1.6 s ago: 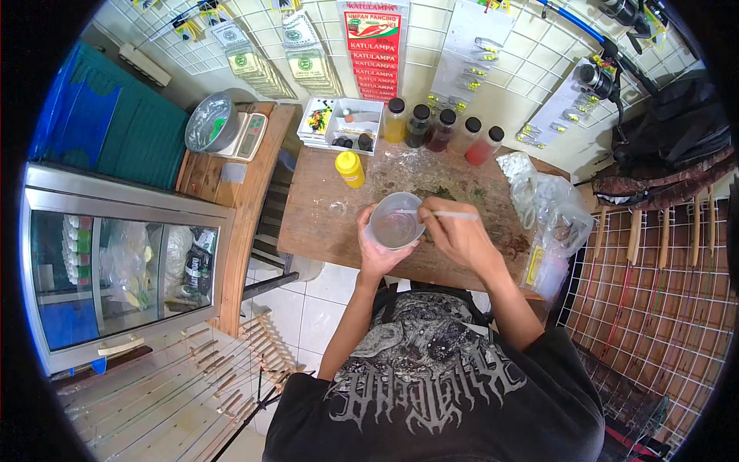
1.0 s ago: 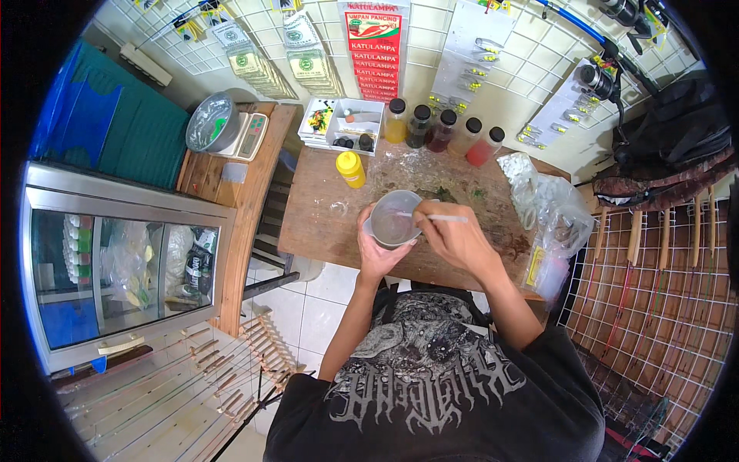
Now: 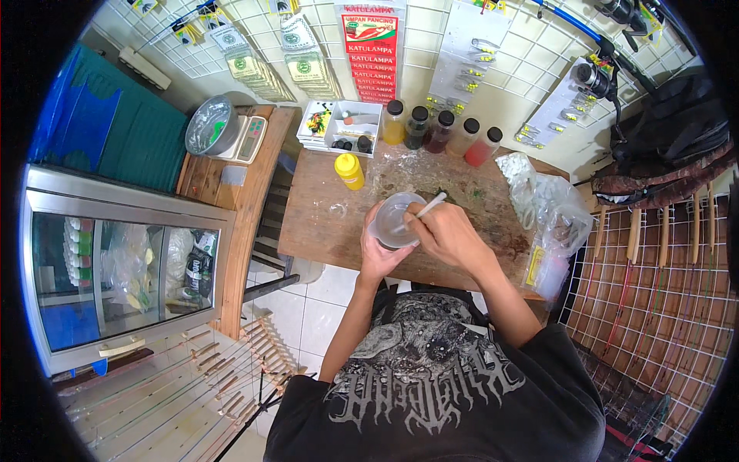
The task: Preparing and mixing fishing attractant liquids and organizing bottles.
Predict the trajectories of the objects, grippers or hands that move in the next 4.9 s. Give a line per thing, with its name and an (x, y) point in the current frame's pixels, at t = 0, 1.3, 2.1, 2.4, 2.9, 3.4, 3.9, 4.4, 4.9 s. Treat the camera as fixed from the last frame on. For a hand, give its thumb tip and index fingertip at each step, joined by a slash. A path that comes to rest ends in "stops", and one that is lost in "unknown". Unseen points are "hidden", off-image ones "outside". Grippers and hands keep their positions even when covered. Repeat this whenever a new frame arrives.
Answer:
clear plastic measuring cup: (397, 219) (403, 222) (397, 220) (401, 223) (403, 224) (404, 226) (387, 223) (366, 234) (351, 240)
thin stirring rod: (419, 214) (437, 208) (422, 207) (423, 199) (428, 209) (426, 219) (431, 251) (397, 265) (392, 255)
left hand: (416, 243)/(385, 204) (417, 246)/(391, 206) (417, 244)/(384, 202) (420, 249)/(392, 204) (420, 249)/(393, 207) (419, 253)/(393, 210) (402, 247)/(370, 207) (378, 254)/(346, 217) (369, 260)/(334, 224)
right hand: (414, 216)/(418, 215) (425, 209)/(430, 211) (415, 215)/(421, 217) (416, 205)/(424, 208) (420, 212)/(425, 213) (417, 222)/(423, 221) (427, 256)/(427, 250) (411, 278)/(398, 270) (423, 287)/(404, 284)

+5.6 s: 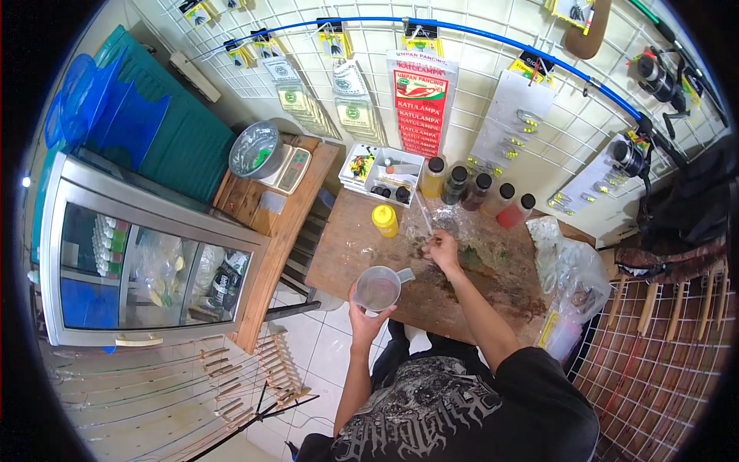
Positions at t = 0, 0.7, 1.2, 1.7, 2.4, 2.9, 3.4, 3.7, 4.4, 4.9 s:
clear plastic measuring cup: (378, 289) (394, 279) (472, 260) (509, 265) stops
thin stirring rod: (426, 219) (420, 233) stops
yellow squeeze bottle: (386, 222) (386, 222) (386, 222) (387, 221) (467, 301) (476, 305) (481, 306) (480, 304) (474, 276) (462, 266)
yellow nozzle cap: (382, 215) (382, 215) (382, 215) (383, 214) (494, 303) (502, 309) (501, 309) (498, 308) (507, 308) (511, 308)
left hand: (394, 308)/(359, 280) (409, 300)/(379, 267) (413, 273)/(392, 249) (388, 225)/(372, 209) (448, 314)/(457, 287) (449, 318)/(461, 291) (457, 322)/(465, 296) (455, 317)/(467, 292) (462, 292)/(467, 263) (451, 279)/(449, 252)
right hand: (430, 240)/(428, 234) (427, 246)/(429, 237) (483, 280)/(488, 269) (515, 286)/(525, 275) (468, 301)/(480, 298) (475, 317)/(486, 300) (481, 322)/(485, 303) (481, 319)/(486, 302) (498, 318)/(507, 302) (519, 290)/(527, 278)

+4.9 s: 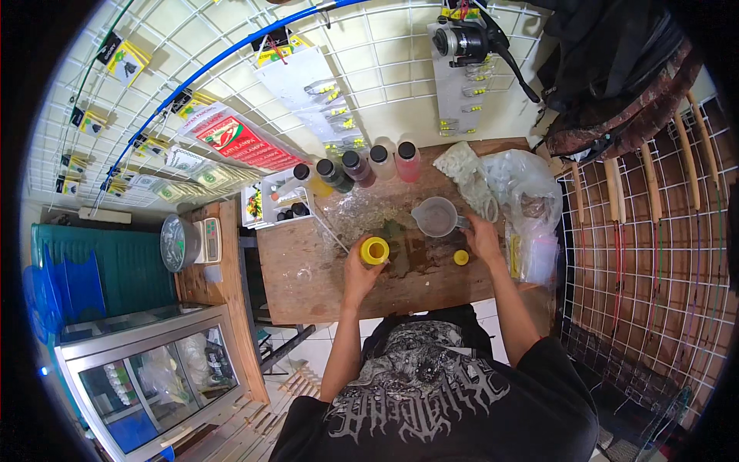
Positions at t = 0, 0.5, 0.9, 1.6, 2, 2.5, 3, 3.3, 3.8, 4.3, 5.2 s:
clear plastic measuring cup: (436, 217) (413, 236) (409, 254) (388, 273) (382, 279) (383, 278) (426, 197) (432, 191) stops
yellow squeeze bottle: (374, 251) (380, 249) (386, 254) (392, 261) (391, 265) (390, 265) (365, 255) (365, 261) (373, 258) (399, 274) (393, 292)
yellow nozzle cap: (461, 258) (461, 258) (461, 258) (461, 258) (461, 258) (461, 258) (461, 258) (461, 258) (460, 256) (419, 269) (408, 294)
left hand: (385, 260)/(368, 237) (390, 261)/(374, 236) (395, 268)/(382, 240) (404, 273)/(390, 247) (404, 275)/(391, 249) (403, 276)/(388, 249) (383, 262)/(364, 245) (382, 267)/(361, 249) (388, 265)/(366, 245) (403, 290)/(395, 262) (395, 305)/(394, 276)
right hand: (464, 233)/(467, 217) (458, 240)/(449, 221) (452, 247)/(440, 223) (419, 271)/(401, 251) (404, 282)/(386, 265) (407, 278)/(390, 259) (462, 203)/(469, 189) (458, 205)/(466, 192) (456, 256)/(465, 238) (424, 275)/(419, 257) (406, 295)/(419, 280)

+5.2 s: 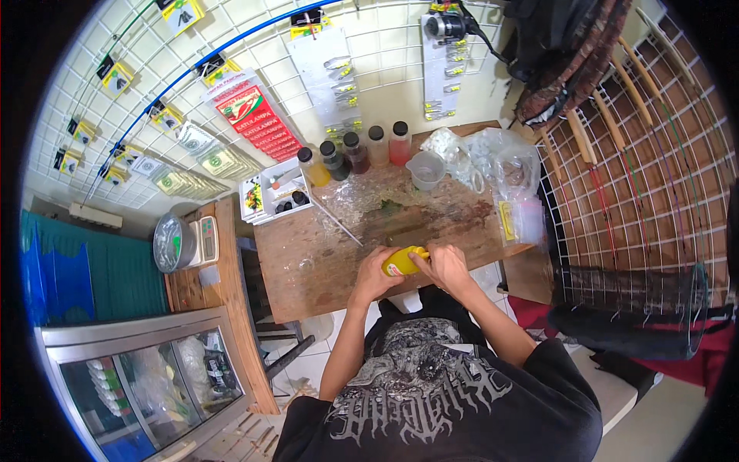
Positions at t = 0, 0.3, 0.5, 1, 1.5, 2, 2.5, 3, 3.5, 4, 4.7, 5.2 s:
yellow squeeze bottle: (401, 262) (408, 272) (407, 282) (418, 252) (368, 193) (371, 189) stops
yellow nozzle cap: (419, 254) (428, 269) (430, 279) (442, 242) (363, 186) (366, 183) stops
small clear vial: hidden hidden hidden hidden hidden hidden (503, 184) (472, 203) stops
left hand: (403, 278)/(398, 250) (407, 287)/(406, 258) (406, 296)/(405, 268) (410, 270)/(408, 242) (376, 201)/(357, 193) (376, 199)/(358, 190) (382, 222)/(363, 216) (392, 222)/(387, 218) (398, 219)/(393, 216) (399, 221)/(395, 218) (425, 210)/(419, 203) (449, 160)/(449, 158)
right hand: (414, 262)/(423, 248) (419, 275)/(427, 263) (422, 278)/(433, 278) (427, 247)/(435, 250) (505, 186)/(505, 182) (505, 173)/(505, 176) (497, 189)/(499, 183) (469, 209)/(471, 202) (466, 191)/(464, 183) (466, 193)/(464, 180) (460, 186)/(458, 182) (473, 188)/(473, 185)

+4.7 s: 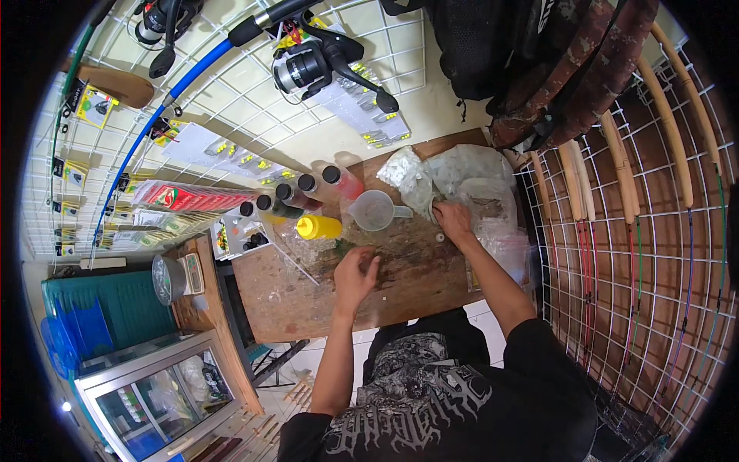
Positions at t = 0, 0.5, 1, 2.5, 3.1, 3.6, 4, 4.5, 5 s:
yellow squeeze bottle: (321, 228) (321, 228) (321, 228) (325, 225) (349, 267) (333, 286) (319, 300) (303, 300) (287, 270)
yellow nozzle cap: (305, 228) (305, 228) (305, 228) (309, 224) (360, 260) (341, 282) (331, 292) (322, 302) (314, 306)
small clear vial: (440, 237) (440, 237) (440, 237) (445, 235) (394, 254) (356, 276) (361, 274) (372, 272) (360, 281)
left hand: (374, 257)/(368, 249) (415, 187)/(416, 182) (418, 175)/(411, 176) (335, 235)/(307, 235) (356, 278)/(338, 257) (343, 294)/(323, 274) (327, 310)/(305, 283) (290, 298)/(287, 282) (275, 251)/(277, 234)
right hand: (434, 211)/(433, 205) (448, 215)/(449, 211) (457, 258)/(460, 251) (440, 239)/(444, 227) (403, 259)/(398, 244) (371, 276)/(362, 261) (372, 274)/(365, 259) (378, 267)/(376, 258) (368, 277)/(364, 272)

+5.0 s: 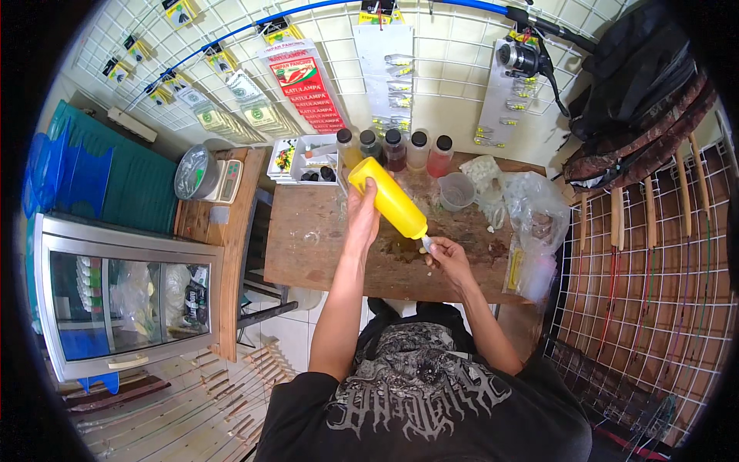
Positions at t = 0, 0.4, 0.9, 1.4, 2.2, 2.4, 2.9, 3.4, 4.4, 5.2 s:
yellow squeeze bottle: (388, 199) (403, 180) (405, 177) (406, 177) (407, 178) (407, 177) (407, 177) (408, 178) (405, 177) (380, 192)
yellow nozzle cap: (421, 233) (423, 230) (423, 227) (424, 228) (424, 228) (424, 228) (425, 228) (425, 228) (427, 227) (381, 189)
small clear vial: (427, 244) (425, 240) (424, 237) (424, 236) (423, 237) (423, 236) (424, 237) (425, 236) (426, 236) (458, 229)
left hand: (373, 180)/(375, 167) (396, 166)/(402, 152) (401, 165)/(406, 149) (405, 170)/(408, 147) (405, 170)/(408, 146) (405, 170)/(408, 148) (405, 171)/(408, 149) (406, 172)/(408, 148) (399, 170)/(407, 150) (366, 182)/(383, 185)
right hand: (429, 245)/(424, 241) (428, 243)/(420, 234) (427, 239)/(418, 232) (427, 238)/(417, 231) (427, 238)/(416, 231) (427, 238)/(416, 231) (427, 238)/(417, 231) (428, 238)/(417, 231) (429, 237)/(418, 230) (462, 235)/(454, 225)

